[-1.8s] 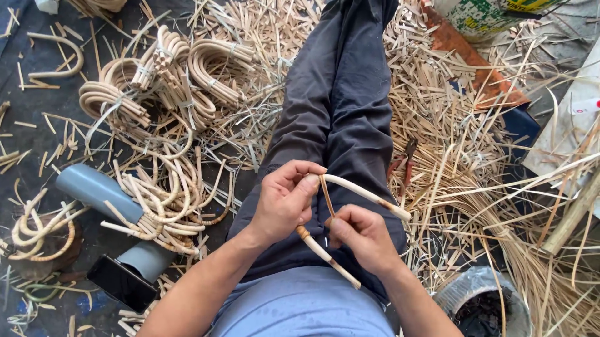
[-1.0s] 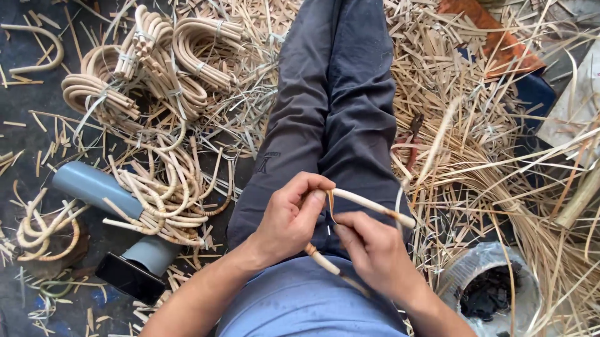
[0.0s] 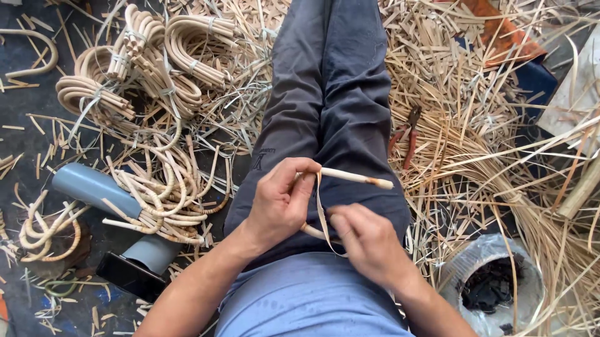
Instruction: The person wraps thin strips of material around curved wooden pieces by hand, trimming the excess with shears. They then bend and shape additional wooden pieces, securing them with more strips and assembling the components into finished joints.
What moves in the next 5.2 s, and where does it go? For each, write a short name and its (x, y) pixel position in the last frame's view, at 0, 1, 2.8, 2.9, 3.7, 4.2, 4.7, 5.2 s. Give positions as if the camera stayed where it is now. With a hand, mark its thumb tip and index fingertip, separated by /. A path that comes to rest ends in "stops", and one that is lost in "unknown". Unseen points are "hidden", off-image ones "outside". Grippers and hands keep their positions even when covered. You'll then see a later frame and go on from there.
U-shaped rattan piece: (309, 173) (308, 196) (290, 135) (322, 159) (310, 183) (310, 187) (305, 202) (304, 175)
thin flat rattan strip: (322, 211) (332, 177) (351, 225) (365, 233) (327, 192) (325, 198) (331, 183) (320, 188)
left hand: (311, 174)/(315, 167) (320, 194)/(325, 188) (286, 135)/(286, 132) (319, 156)/(319, 151) (312, 179)/(323, 176) (312, 182)/(321, 175) (320, 199)/(324, 193) (308, 174)/(315, 168)
right hand: (335, 220)/(331, 210) (339, 177)/(344, 169) unknown

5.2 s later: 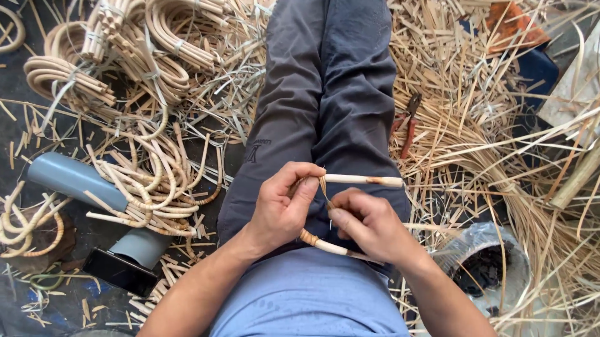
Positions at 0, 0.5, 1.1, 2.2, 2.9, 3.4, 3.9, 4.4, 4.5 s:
U-shaped rattan piece: (309, 182) (309, 205) (332, 191) (306, 185) (313, 184) (321, 185) (323, 208) (304, 205) (297, 201)
thin flat rattan strip: (325, 193) (338, 180) (361, 211) (344, 209) (346, 195) (342, 194) (341, 216) (339, 211) (339, 210)
left hand: (314, 181)/(322, 174) (325, 201)/(329, 196) (352, 196)/(360, 185) (325, 192)/(336, 177) (332, 196)/(334, 187) (332, 192)/(336, 175) (330, 217)/(331, 202) (332, 224)/(325, 224) (331, 216)/(323, 219)
right hand: (331, 214)/(331, 210) (346, 172)/(346, 169) (368, 226)/(377, 226) (350, 203)/(337, 196) (359, 199)/(347, 197) (351, 198)/(341, 198) (354, 221)/(352, 224) (348, 211)/(349, 202) (351, 216)/(353, 207)

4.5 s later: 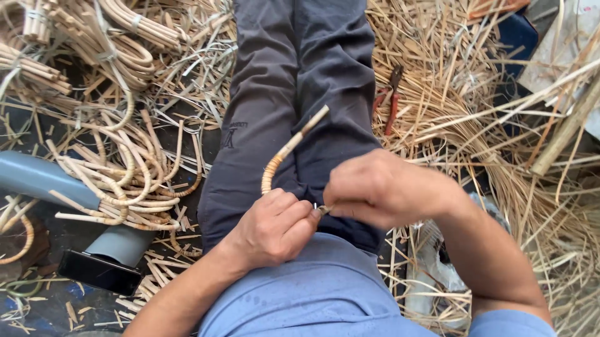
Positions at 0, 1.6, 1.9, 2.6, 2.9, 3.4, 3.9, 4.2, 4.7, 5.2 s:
U-shaped rattan piece: (279, 201) hidden hidden (276, 15) (312, 136) (218, 75) (316, 206) (314, 203) stops
thin flat rattan strip: (324, 210) (422, 148) (341, 55) (384, 73) (472, 110) (355, 143) (449, 120) (380, 86) (382, 129) (380, 131)
right hand: (338, 216)/(339, 206) outside outside outside (388, 215)/(399, 172) (501, 195)/(505, 190) (530, 211)/(528, 204) (378, 155)/(379, 153) (369, 143)/(371, 139) (358, 148)/(362, 148)

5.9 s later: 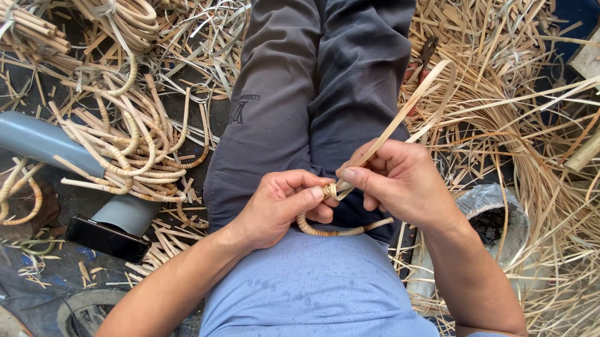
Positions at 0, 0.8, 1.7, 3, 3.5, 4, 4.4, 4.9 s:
U-shaped rattan piece: (305, 213) (301, 210) (264, 117) (310, 181) (305, 179) (318, 189) (308, 186) (339, 179)
thin flat rattan strip: (394, 126) (371, 102) (313, 184) (365, 237) (393, 258) (334, 192) (331, 174) (354, 164)
left hand: (317, 190)/(332, 185) (309, 183)/(323, 175) (239, 81)/(246, 60) (325, 198)/(332, 180) (326, 195)/(340, 173) (313, 189)/(327, 181) (319, 191)/(317, 176) (363, 194)/(353, 189)
right hand: (347, 171)/(346, 171) (383, 155)/(378, 143) (369, 260)/(378, 257) (354, 193)/(360, 204) (347, 194)/(350, 204) (337, 206)/(339, 207) (343, 189)/(346, 177) (363, 198)/(357, 169)

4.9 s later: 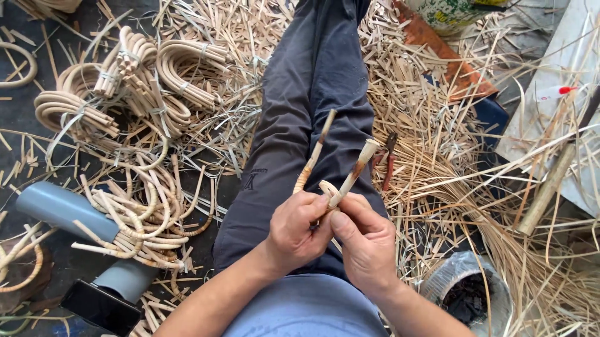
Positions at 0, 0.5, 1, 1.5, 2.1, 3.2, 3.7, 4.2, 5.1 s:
U-shaped rattan piece: (319, 201) (351, 225) (339, 248) (360, 254) (337, 253) (338, 254) (330, 230) (330, 232) (283, 227)
thin flat rattan strip: (328, 190) (340, 250) (324, 261) (368, 212) (419, 235) (372, 194) (364, 179) (365, 180) (356, 175)
left hand: (336, 211)/(328, 200) (306, 261)/(332, 240) (305, 270)/(327, 259) (316, 269)/(338, 259) (295, 270)/(303, 253) (316, 286)/(319, 271) (340, 243)/(325, 213) (338, 240)/(331, 224) (269, 195)/(268, 217)
right hand: (337, 217)/(331, 197) (336, 256)/(340, 247) (336, 273)/(339, 252) (372, 272)/(391, 266) (450, 244)/(464, 226) (332, 287)/(359, 282) (348, 232)/(341, 236) (347, 231)/(342, 238) (274, 249)/(283, 246)

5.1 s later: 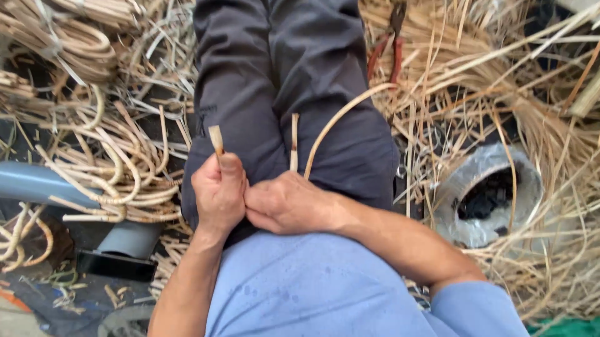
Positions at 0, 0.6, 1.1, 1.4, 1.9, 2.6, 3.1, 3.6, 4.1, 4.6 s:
U-shaped rattan piece: (258, 192) (255, 215) (282, 128) (295, 125) (304, 111) (284, 119) (260, 132) (28, 204) hidden hidden
thin flat rattan strip: (337, 117) (357, 121) (315, 94) (332, 84) (326, 81) (298, 48) outside outside outside outside
yellow-handled shears: hidden (434, 172) (377, 153) (379, 161) (385, 187) (342, 178) (335, 190) hidden hidden hidden
tangle of grey binding strips: (169, 51) (169, 51) (169, 51) (169, 51) (169, 51) (169, 51) (169, 51) (169, 51) (169, 51) (173, 24)
left hand: (231, 160)/(239, 182) (208, 208)/(209, 192) (243, 131)/(238, 113) (258, 140)/(252, 124) (280, 155)/(261, 140) (267, 162)/(253, 150) (243, 169)/(231, 158) (72, 196)/(55, 189) (174, 93)/(159, 81) (211, 26)/(214, 13)
right hand: (251, 218)/(261, 213) (290, 209)/(306, 191) (370, 189)/(377, 180) (369, 191)/(380, 176) (374, 223)/(405, 175) (325, 214)/(359, 174) (321, 217)/(345, 187) (393, 159)/(400, 146) (360, 34)/outside (308, 34)/(304, 19)

